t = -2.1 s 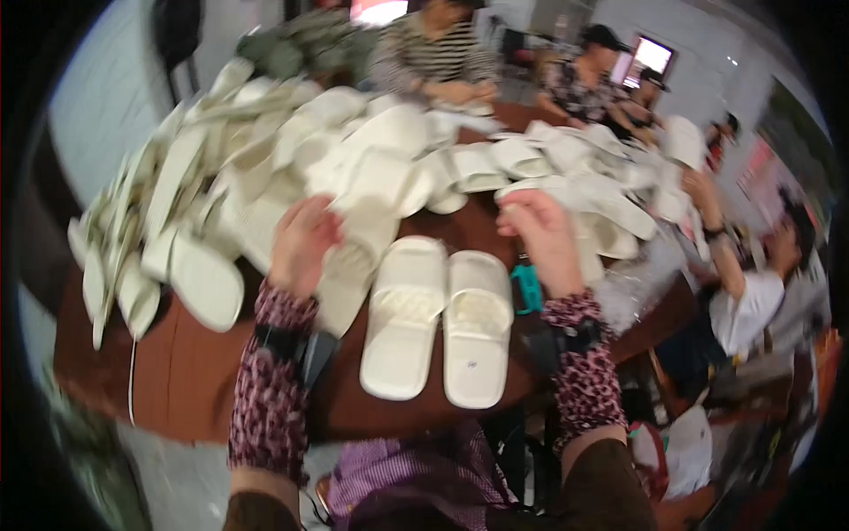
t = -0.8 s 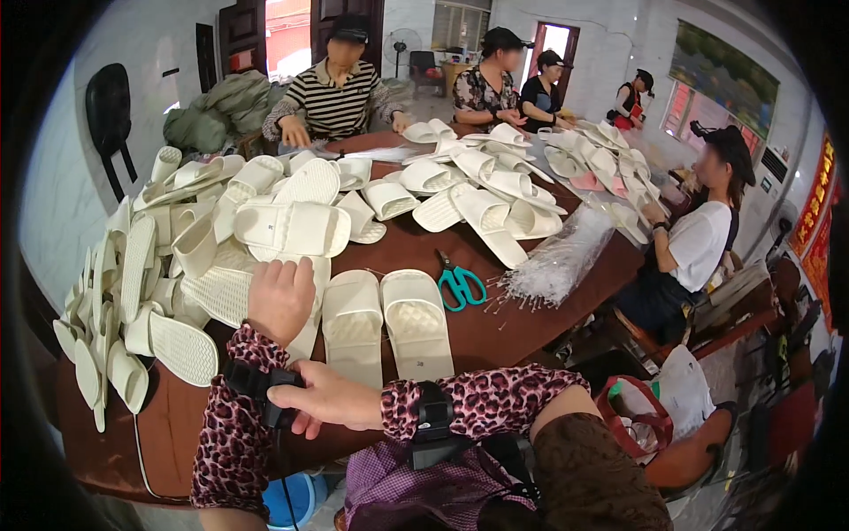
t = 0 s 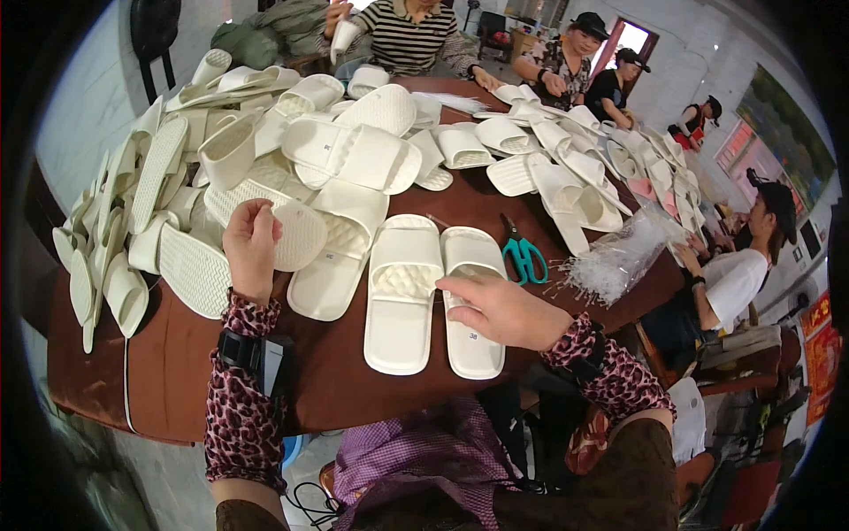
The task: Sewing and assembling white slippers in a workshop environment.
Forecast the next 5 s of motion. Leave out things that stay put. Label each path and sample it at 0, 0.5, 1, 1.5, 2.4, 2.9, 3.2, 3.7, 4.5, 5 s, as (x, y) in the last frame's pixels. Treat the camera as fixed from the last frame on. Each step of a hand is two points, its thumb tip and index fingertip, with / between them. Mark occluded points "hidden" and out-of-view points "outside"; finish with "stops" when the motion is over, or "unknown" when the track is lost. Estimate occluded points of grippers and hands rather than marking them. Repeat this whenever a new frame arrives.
tied pair of white slippers: (435, 295) (452, 282) (537, 131) (535, 133) (535, 133) hidden hidden hidden hidden hidden
bunch of white slippers: (358, 146) (358, 146) (358, 146) (347, 148) (405, 145) (523, 92) (564, 99) (543, 123) stops
white slipper with textured sole: (279, 228) (279, 228) (279, 228) (279, 228) (293, 215) (478, 167) (516, 164) (517, 194) stops
white slipper with size sticker: (337, 250) (337, 250) (337, 250) (337, 250) (337, 250) (337, 250) (337, 250) (337, 250) (373, 252) (383, 253)
white slipper: hidden hidden hidden hidden hidden (251, 191) (251, 191) (251, 191) (251, 191) (273, 212)
left hand: (265, 207)/(271, 205) (247, 219)/(242, 205) (251, 223)/(221, 206) (260, 225)/(234, 213) (263, 229)/(234, 213) (266, 232)/(241, 212) (264, 235)/(238, 214) (268, 230)/(240, 209) (261, 222)/(250, 205) (271, 229)/(267, 224)
right hand: (452, 313)/(445, 286) (450, 280)/(454, 263) (557, 130)/(555, 117) (378, 123)/(376, 91) (393, 149)/(401, 120) (545, 66)/(563, 55) (583, 77)/(596, 66) (544, 112)/(550, 91) (393, 233)/(384, 189) (403, 241)/(389, 185)

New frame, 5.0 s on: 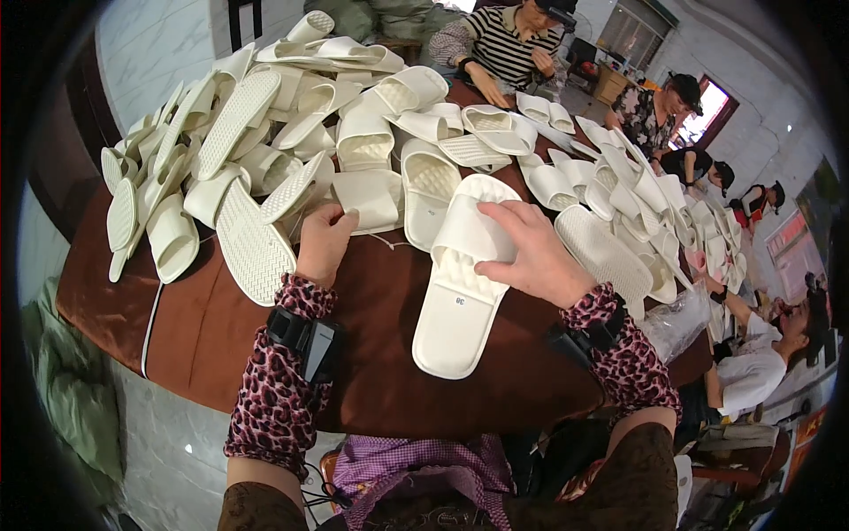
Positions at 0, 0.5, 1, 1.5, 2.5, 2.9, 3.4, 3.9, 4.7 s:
white slipper with size sticker: (467, 276) (482, 274) (542, 288) (587, 329) (515, 323) stops
white slipper: (363, 202) (387, 210) (470, 213) (565, 257) (453, 312) (462, 312) stops
thin clear plastic tie: hidden hidden hidden hidden hidden hidden (617, 347) (576, 364) (514, 409)
left hand: (350, 214)/(345, 207) (355, 201)/(360, 201) (388, 223)/(396, 218) (438, 285)/(443, 274) (388, 227)/(392, 219) (377, 237)/(382, 228) (374, 236)/(379, 228) (365, 227)/(370, 219) (522, 415)/(539, 398)
right hand: (485, 267)/(486, 208) (506, 280)/(511, 216) (564, 304)/(589, 234) (591, 349)/(630, 284) (643, 342)/(649, 327) (638, 352)/(640, 342) (617, 359)/(618, 350) (577, 377)/(585, 367) (514, 447)/(530, 431)

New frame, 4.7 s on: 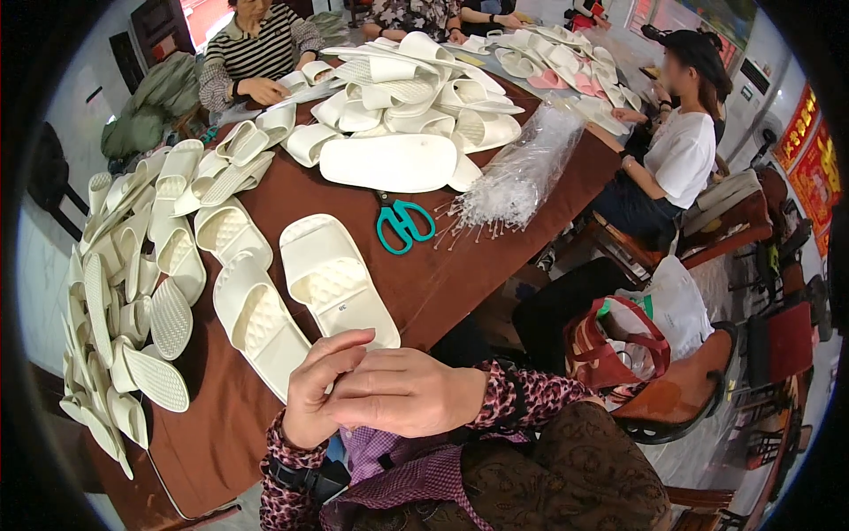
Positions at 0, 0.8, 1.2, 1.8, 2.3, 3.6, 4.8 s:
thin clear plastic tie: (332, 388) (350, 331) (307, 333) (280, 339) (276, 357) (263, 376) (296, 402)
left hand: (367, 380)/(369, 355) (319, 346)/(326, 332) (256, 342)/(265, 321) (190, 383)/(193, 357) (184, 405)/(184, 379) (176, 424)/(174, 394) (228, 404)/(233, 378)
right hand: (357, 422)/(335, 408) (399, 332)/(381, 313) (440, 314)/(432, 303) (463, 271)/(456, 260) (489, 233)/(483, 224) (471, 188)/(473, 179) (359, 366)/(351, 350)

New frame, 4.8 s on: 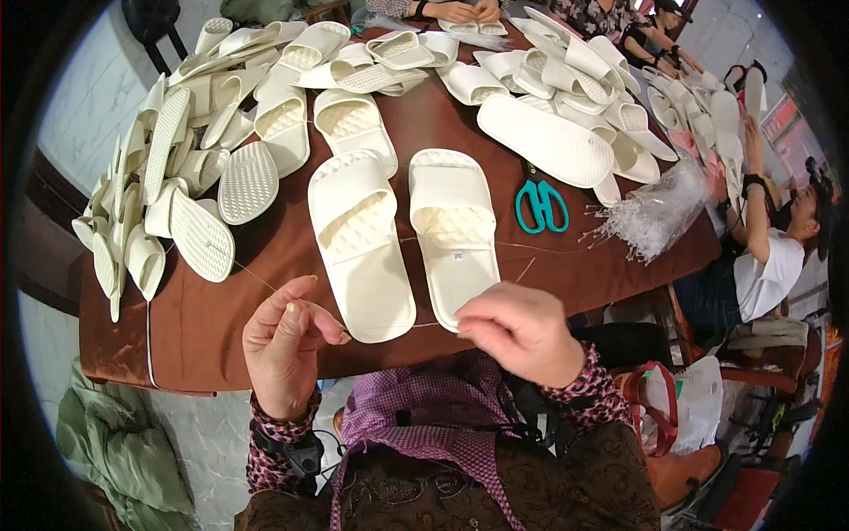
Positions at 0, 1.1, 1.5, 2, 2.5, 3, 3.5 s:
thin clear plastic tie: (378, 332) (417, 339) (365, 334) (374, 342) (370, 320) (400, 271) (403, 282)
left hand: (291, 302)/(309, 275) (312, 299)/(323, 273) (259, 294)/(273, 260) (309, 296)/(340, 262) (346, 293)/(362, 272) (386, 320)/(371, 308) (390, 305)/(384, 285)
right hand: (466, 323)/(468, 305) (577, 305)/(575, 297) (580, 328)/(574, 314) (468, 413)/(435, 351) (459, 384)/(445, 377) (484, 260)/(475, 245) (471, 280)/(450, 263)

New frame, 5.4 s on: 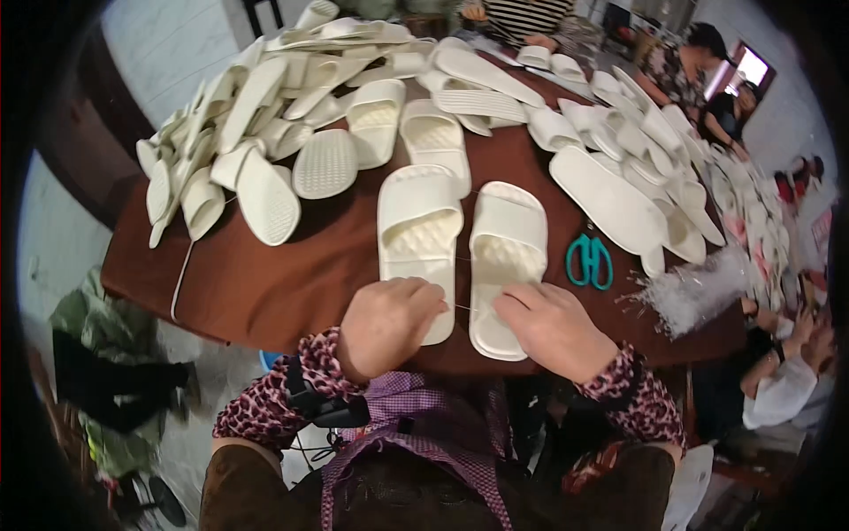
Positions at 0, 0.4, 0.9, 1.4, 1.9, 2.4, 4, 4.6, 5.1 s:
thin clear plastic tie: (467, 308) (468, 282) (472, 261) (477, 261) (476, 232) (468, 201) (465, 178) stops
left hand: (438, 311)/(436, 302) (442, 280)/(432, 277) (446, 267)/(434, 264) (445, 268)/(436, 260) (445, 263)/(439, 258) (444, 265)/(444, 256) (458, 184)/(462, 185) (456, 177)/(461, 178) (453, 174)/(460, 174)
right hand: (520, 322)/(511, 309) (507, 293)/(504, 285) (553, 233)/(550, 220) (544, 209)/(550, 219) (491, 157)/(492, 163) (458, 170)/(459, 173) (475, 167)/(479, 164) (481, 171)/(482, 166) (477, 178)/(475, 177)

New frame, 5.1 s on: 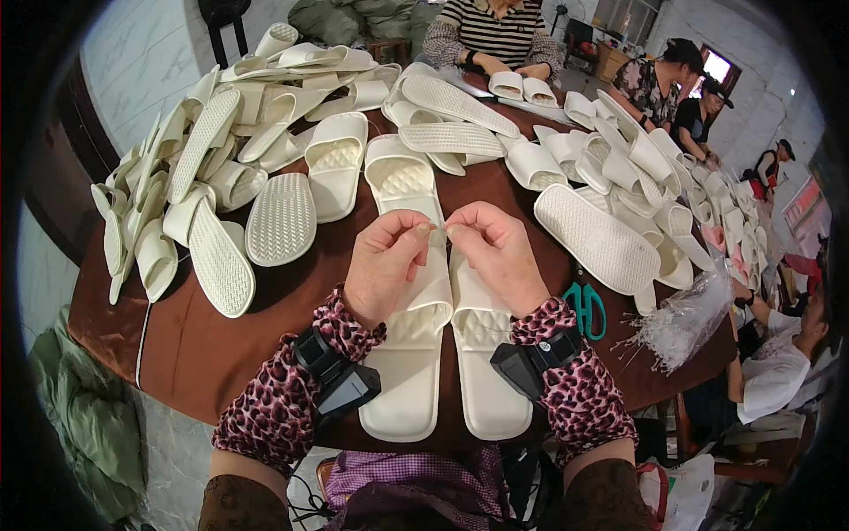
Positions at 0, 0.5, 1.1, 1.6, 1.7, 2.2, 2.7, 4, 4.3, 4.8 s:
thin clear plastic tie: (440, 228) (436, 233) (435, 234) (437, 232) (437, 231) (431, 235) (428, 237) (420, 247) (422, 247) (422, 233)
left hand: (423, 230)/(431, 228) (425, 230)/(431, 228) (427, 232)/(429, 228) (429, 232)/(431, 229) (428, 231)/(431, 229) (420, 237)/(425, 238) (416, 238)/(418, 238) (409, 245)/(411, 246) (412, 245)/(413, 246) (409, 233)/(414, 234)
right hand: (451, 233)/(449, 231) (446, 234)/(444, 236) (445, 236)/(445, 236) (444, 234)/(444, 234) (445, 234)/(444, 234) (439, 242)/(440, 242) (435, 239)/(441, 238) (432, 243)/(438, 242) (434, 243)/(440, 241) (438, 231)/(440, 229)

